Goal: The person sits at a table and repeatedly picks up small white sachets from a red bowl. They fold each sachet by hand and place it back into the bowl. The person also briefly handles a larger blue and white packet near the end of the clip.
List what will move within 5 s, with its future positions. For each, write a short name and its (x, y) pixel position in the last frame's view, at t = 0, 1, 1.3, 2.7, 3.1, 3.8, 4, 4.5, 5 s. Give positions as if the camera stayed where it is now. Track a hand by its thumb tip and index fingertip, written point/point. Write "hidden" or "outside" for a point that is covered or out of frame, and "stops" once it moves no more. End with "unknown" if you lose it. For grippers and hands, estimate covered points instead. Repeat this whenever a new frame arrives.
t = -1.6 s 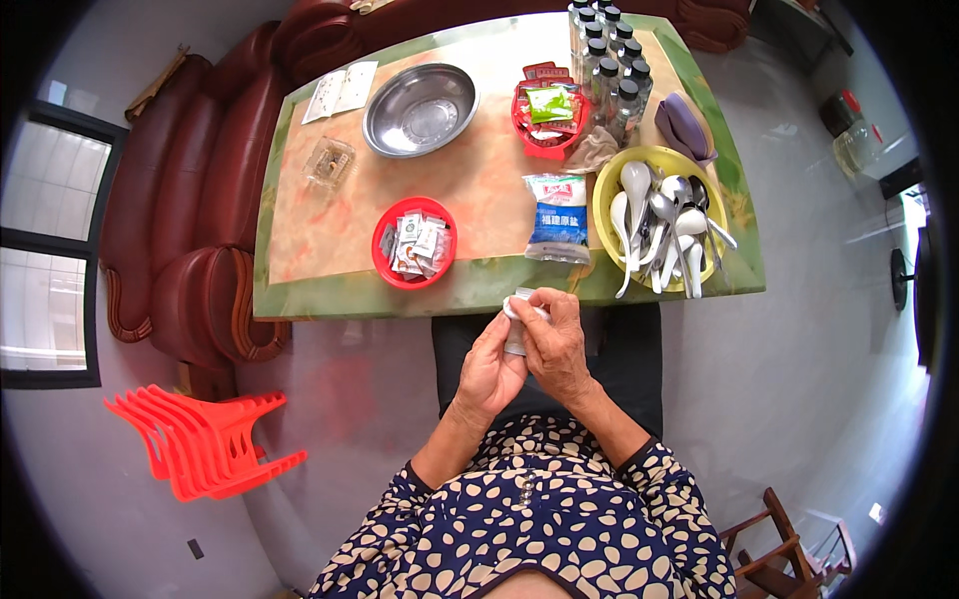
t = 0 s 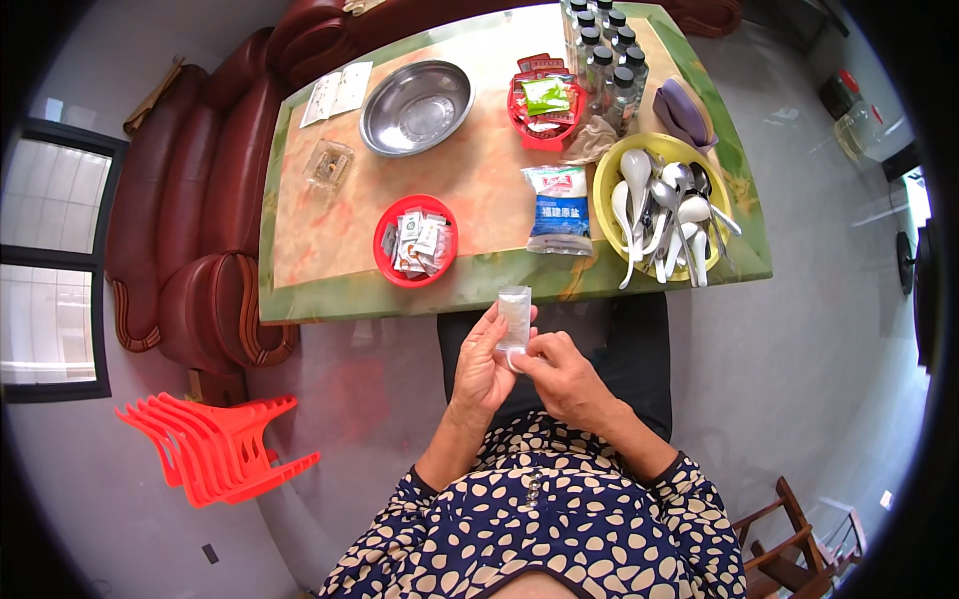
small white sachet: (514, 319) (515, 331) (514, 331) (505, 315) (511, 318) (525, 339) (521, 337) (520, 337) (515, 320)
crumpled white tissue: (512, 362) (510, 302) (511, 303) (525, 345) (526, 321) (527, 316) (531, 317) (534, 313) (530, 338)
left hand: (493, 315)/(512, 295) (502, 319)/(514, 298) (501, 318)/(518, 302) (489, 308)/(507, 289) (494, 312)/(514, 294) (516, 334)/(530, 309) (529, 346)/(533, 311) (525, 349)/(525, 308) (520, 358)/(523, 308)
right hand: (536, 370)/(518, 349) (528, 330)/(522, 299) (528, 338)/(523, 305) (540, 363)/(524, 339) (544, 348)/(534, 324) (537, 346)/(528, 316) (532, 345)/(521, 314) (542, 345)/(530, 314) (530, 362)/(509, 335)

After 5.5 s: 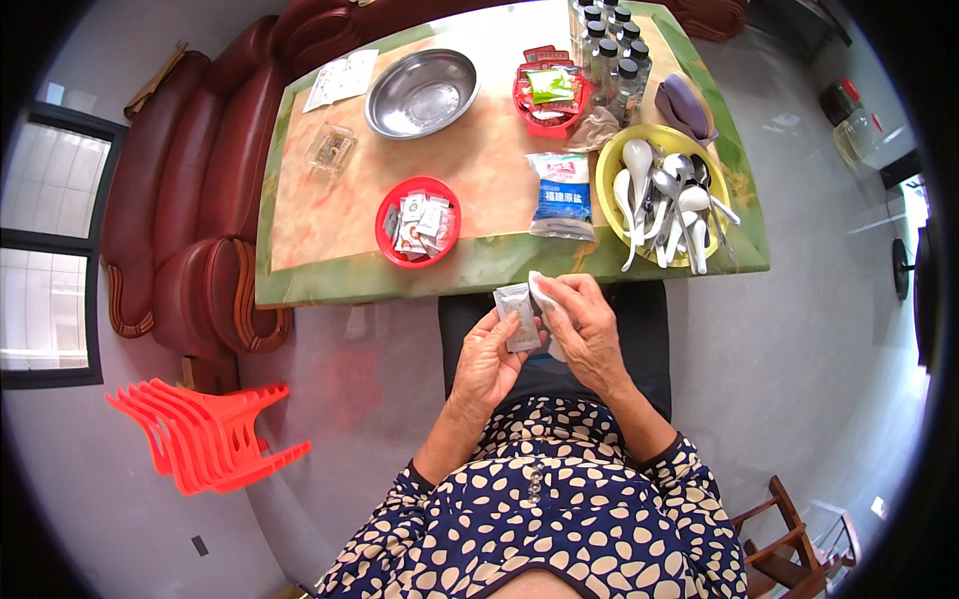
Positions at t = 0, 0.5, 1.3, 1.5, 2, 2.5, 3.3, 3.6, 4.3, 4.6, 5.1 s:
small white sachet: (517, 317) (506, 312) (528, 321) (529, 318) (505, 336) (507, 324) (526, 301) (522, 312) (524, 313) (515, 332) (511, 318)
crumpled white tissue: (542, 299) (540, 344) (551, 354) (553, 347) (515, 317) (531, 312) (516, 307) (551, 288) (552, 282) (513, 305) (548, 316)
left hand: (511, 317)/(521, 296) (506, 315)/(509, 299) (531, 331)/(527, 312) (536, 331)/(531, 316) (531, 333)/(531, 320) (527, 334)/(525, 335) (488, 310)/(518, 295) (492, 309)/(525, 291) (489, 313)/(521, 299) (496, 315)/(526, 310) (508, 320)/(513, 306)
right hand: (550, 312)/(539, 286) (536, 334)/(530, 321) (542, 312)/(531, 304) (547, 308)/(535, 303) (527, 338)/(518, 316) (543, 334)/(533, 317) (529, 331)/(517, 305) (548, 317)/(546, 285) (558, 310)/(553, 281) (534, 328)/(522, 299) (550, 321)/(547, 311)

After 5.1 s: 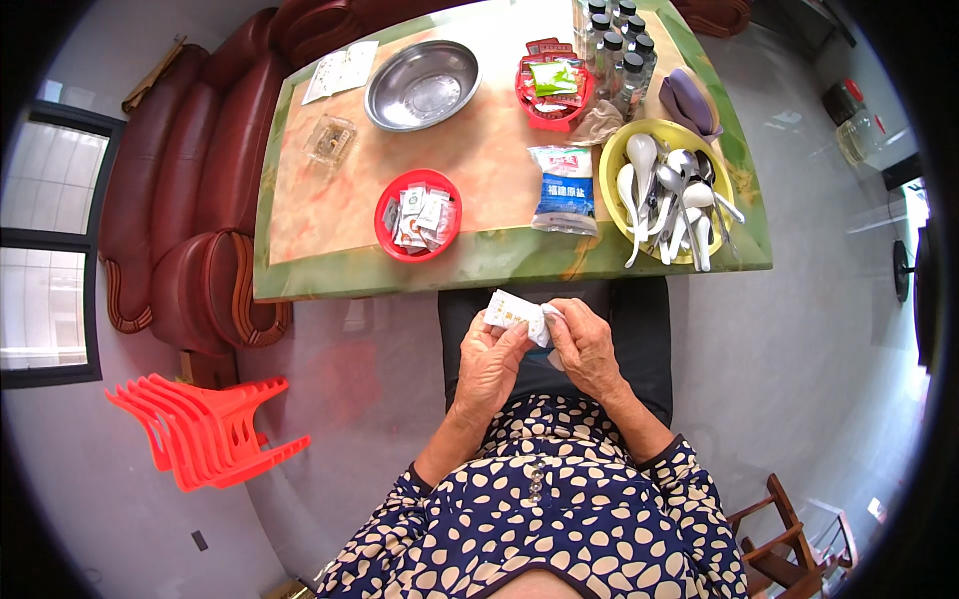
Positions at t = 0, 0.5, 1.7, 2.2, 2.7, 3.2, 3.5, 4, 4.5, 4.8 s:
small white sachet: (512, 314) (523, 309) (505, 312) (526, 284) (535, 292) (478, 279) (418, 234) (433, 210) stops
crumpled white tissue: (550, 313) (543, 314) (544, 340) (533, 325) (524, 312) (557, 306) (553, 310) (558, 310) (581, 309) (578, 303)
left hand: (509, 317)/(514, 302) (527, 329)/(528, 306) (505, 318)/(503, 298) (520, 304)/(524, 296) (523, 316)/(533, 303) (475, 289)/(477, 278) (418, 241)/(409, 237) (491, 205)/(476, 197) (557, 197)/(550, 190) (546, 211)/(535, 194)
right hand: (551, 318)/(548, 308) (534, 334)/(519, 310) (547, 341)/(541, 335) (537, 324)/(532, 304) (539, 318)/(533, 305) (567, 308)/(565, 302) (564, 314)/(562, 308) (568, 311)/(566, 307) (587, 310)/(585, 306) (585, 304)/(583, 300)

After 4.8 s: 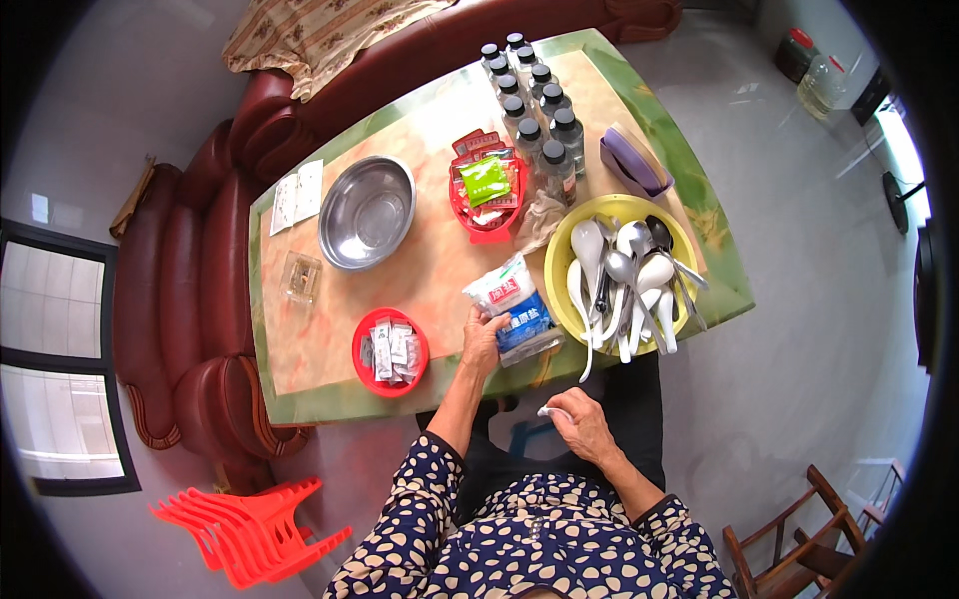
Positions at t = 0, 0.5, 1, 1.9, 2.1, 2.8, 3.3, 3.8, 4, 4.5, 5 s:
crumpled white tissue: (547, 412) (530, 395) (497, 447) (491, 417) (456, 450) (465, 472) (462, 461) (488, 431) (491, 399) (520, 493) (496, 462)
blue and white salt bag: (512, 310) (500, 404) (483, 445) (500, 474) (506, 468) (480, 471) (481, 468) (475, 467) (490, 473) (465, 462) (458, 448)
left hand: (508, 316)/(496, 299) (484, 400)/(507, 373) (481, 443)/(496, 408) (524, 480)/(521, 437) (524, 475)/(516, 429) (442, 439)/(487, 415) (422, 439)/(482, 408) (481, 455)/(489, 424) (484, 461)/(500, 430) (457, 446)/(477, 420) (443, 426)/(460, 401)
right hand: (553, 412)/(551, 407) (535, 396)/(534, 389) (514, 456)/(501, 445) (510, 435)/(497, 426) (482, 466)/(463, 459) (491, 485)/(471, 476) (484, 482)/(468, 466) (512, 440)/(492, 429) (511, 418)/(497, 396) (543, 495)/(518, 492) (515, 485)/(498, 463)

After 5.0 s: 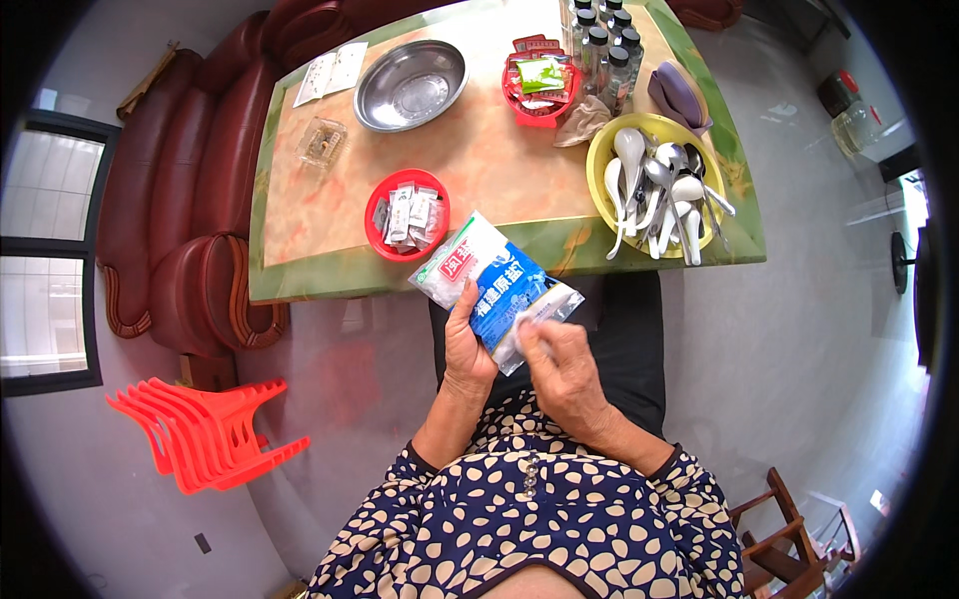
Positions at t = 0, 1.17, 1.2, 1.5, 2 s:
crumpled white tissue: (523, 325) (510, 271) (506, 273) (524, 266) (470, 279)
blue and white salt bag: (493, 289) (524, 318) (523, 317) (524, 322) (531, 333)
left hand: (465, 282)/(486, 262) (497, 312)/(528, 290) (498, 314)/(528, 291) (508, 324)/(529, 296) (510, 337)/(529, 312)
right hand: (536, 359)/(527, 323) (534, 298)/(521, 266) (530, 300)/(513, 270) (542, 301)/(531, 263) (498, 311)/(476, 279)

